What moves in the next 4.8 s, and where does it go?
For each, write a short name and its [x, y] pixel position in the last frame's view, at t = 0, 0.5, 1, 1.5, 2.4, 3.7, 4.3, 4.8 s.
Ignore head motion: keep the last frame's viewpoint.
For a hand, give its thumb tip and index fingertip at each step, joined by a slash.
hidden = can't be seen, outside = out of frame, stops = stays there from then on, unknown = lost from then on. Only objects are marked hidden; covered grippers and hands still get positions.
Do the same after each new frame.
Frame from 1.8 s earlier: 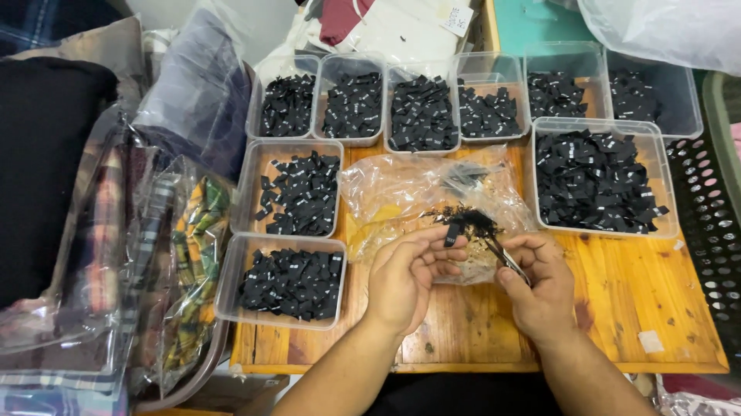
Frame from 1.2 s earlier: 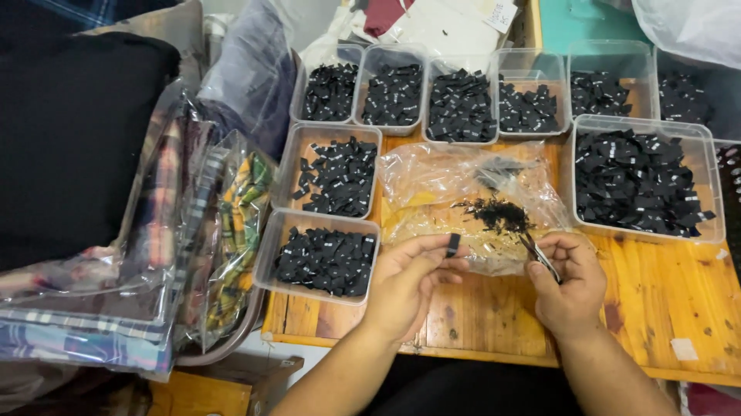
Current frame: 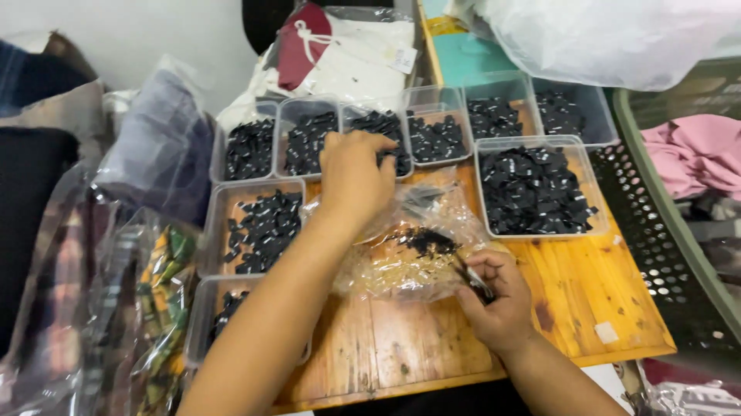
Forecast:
metal thread snips: [472, 280] [524, 209] [511, 204] [536, 188] [472, 305] [469, 317] [468, 322] [458, 323]
small black fabric label: hidden hidden hidden hidden [423, 297] [413, 311] [412, 314] [420, 309]
left hand: [397, 165]/[402, 151] [472, 249]/[480, 228] [465, 280]/[471, 259] [452, 273]/[455, 252] [417, 307]/[422, 283] [407, 320]/[415, 302] [409, 321]/[413, 306] [414, 316]/[415, 301]
right hand: [464, 279]/[474, 261] [522, 217]/[520, 205] [517, 211]/[515, 196] [518, 198]/[517, 199] [446, 311]/[436, 286] [446, 308]/[441, 298] [441, 312]/[439, 298] [434, 319]/[433, 305]

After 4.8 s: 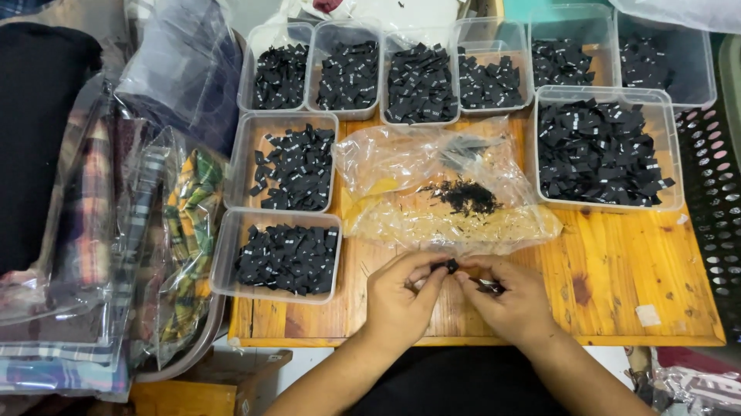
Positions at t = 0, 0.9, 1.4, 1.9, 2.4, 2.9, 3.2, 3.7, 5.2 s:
metal thread snips: [487, 285] [514, 267] [514, 257] [501, 260] [546, 222] [477, 225] [469, 227] [471, 232] [476, 237]
small black fabric label: [450, 266] [471, 259] [472, 243] [463, 234] [445, 232] [459, 212] [456, 211] [456, 216] [463, 222]
left hand: [444, 273]/[448, 257] [446, 277]/[451, 268] [467, 252]/[471, 239] [458, 241]/[461, 234] [444, 238]/[447, 233] [457, 216]/[463, 211] [453, 215]/[460, 213] [455, 221]/[458, 214] [461, 227]/[466, 225]
right hand: [462, 278]/[463, 264] [483, 258]/[479, 259] [487, 249]/[483, 242] [521, 261]/[505, 259] [546, 238]/[535, 236] [486, 239]/[475, 257] [476, 243]/[472, 257] [479, 247]/[465, 232] [485, 253]/[482, 272]

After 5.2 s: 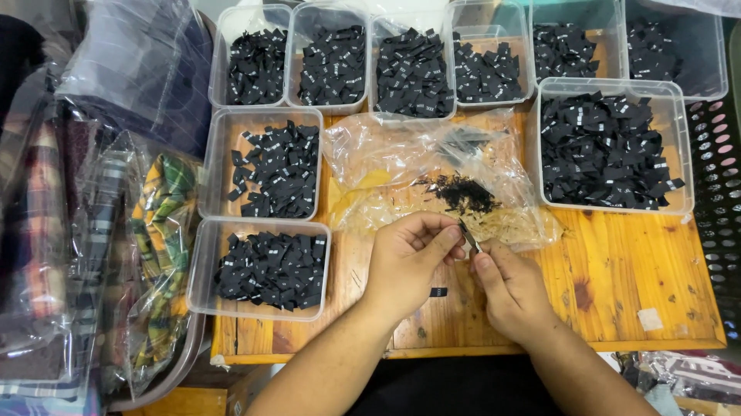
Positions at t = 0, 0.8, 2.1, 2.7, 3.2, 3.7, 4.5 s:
metal thread snips: [471, 239] [468, 239] [467, 238] [477, 232] [482, 229] [482, 228] [478, 234]
small black fabric label: [459, 226] [456, 227] [456, 226] [457, 226] [451, 222] [443, 218] [444, 217]
left hand: [457, 232]/[462, 230] [454, 231]/[460, 232] [451, 231]/[455, 229] [452, 230]/[455, 221] [445, 225]/[456, 213] [445, 224]/[441, 207] [443, 221]/[444, 206]
right hand: [481, 257]/[478, 276] [479, 256]/[477, 276] [484, 248]/[469, 266] [496, 245]/[477, 269] [496, 245]/[477, 268] [495, 243]/[475, 265] [488, 246]/[472, 264]

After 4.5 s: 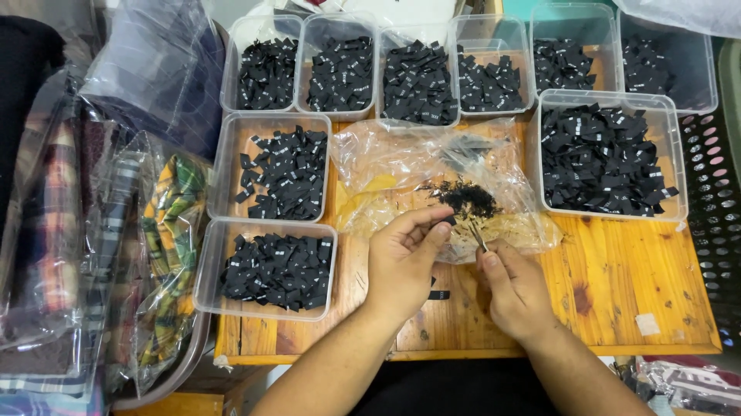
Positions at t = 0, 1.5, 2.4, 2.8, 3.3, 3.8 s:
small black fabric label: [447, 221] [458, 231] stops
left hand: [446, 224]/[448, 210] [457, 233]/[458, 228] stops

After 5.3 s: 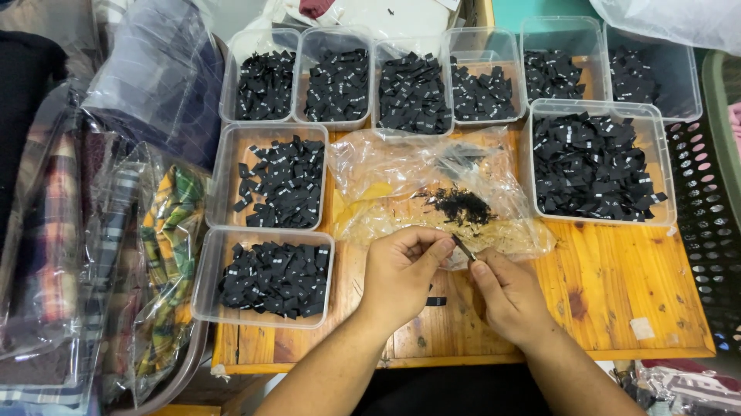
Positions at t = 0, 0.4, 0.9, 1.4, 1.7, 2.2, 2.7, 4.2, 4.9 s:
metal thread snips: [465, 250] [465, 250] [469, 247] [466, 250] [465, 251] [472, 247] [476, 242] [484, 246] [484, 246]
left hand: [449, 242]/[455, 243] [449, 243]/[454, 244] [448, 240]/[453, 241] [448, 241]/[452, 239] [448, 242]/[453, 241] [447, 242]/[452, 239] [443, 240]/[452, 226] [428, 240]/[445, 221] [427, 233]/[443, 220]
right hand: [477, 265]/[476, 285] [476, 266]/[472, 281] [482, 261]/[479, 286] [479, 264]/[477, 286] [477, 265]/[477, 287] [484, 262]/[478, 287] [488, 258]/[483, 284] [484, 259]/[476, 257] [479, 259]/[475, 257]

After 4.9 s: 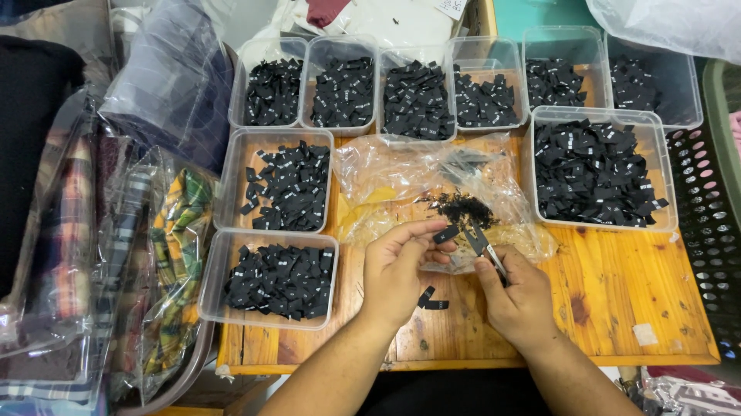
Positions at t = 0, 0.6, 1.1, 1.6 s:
left hand: [429, 236]/[445, 224] [447, 241]/[438, 215] stops

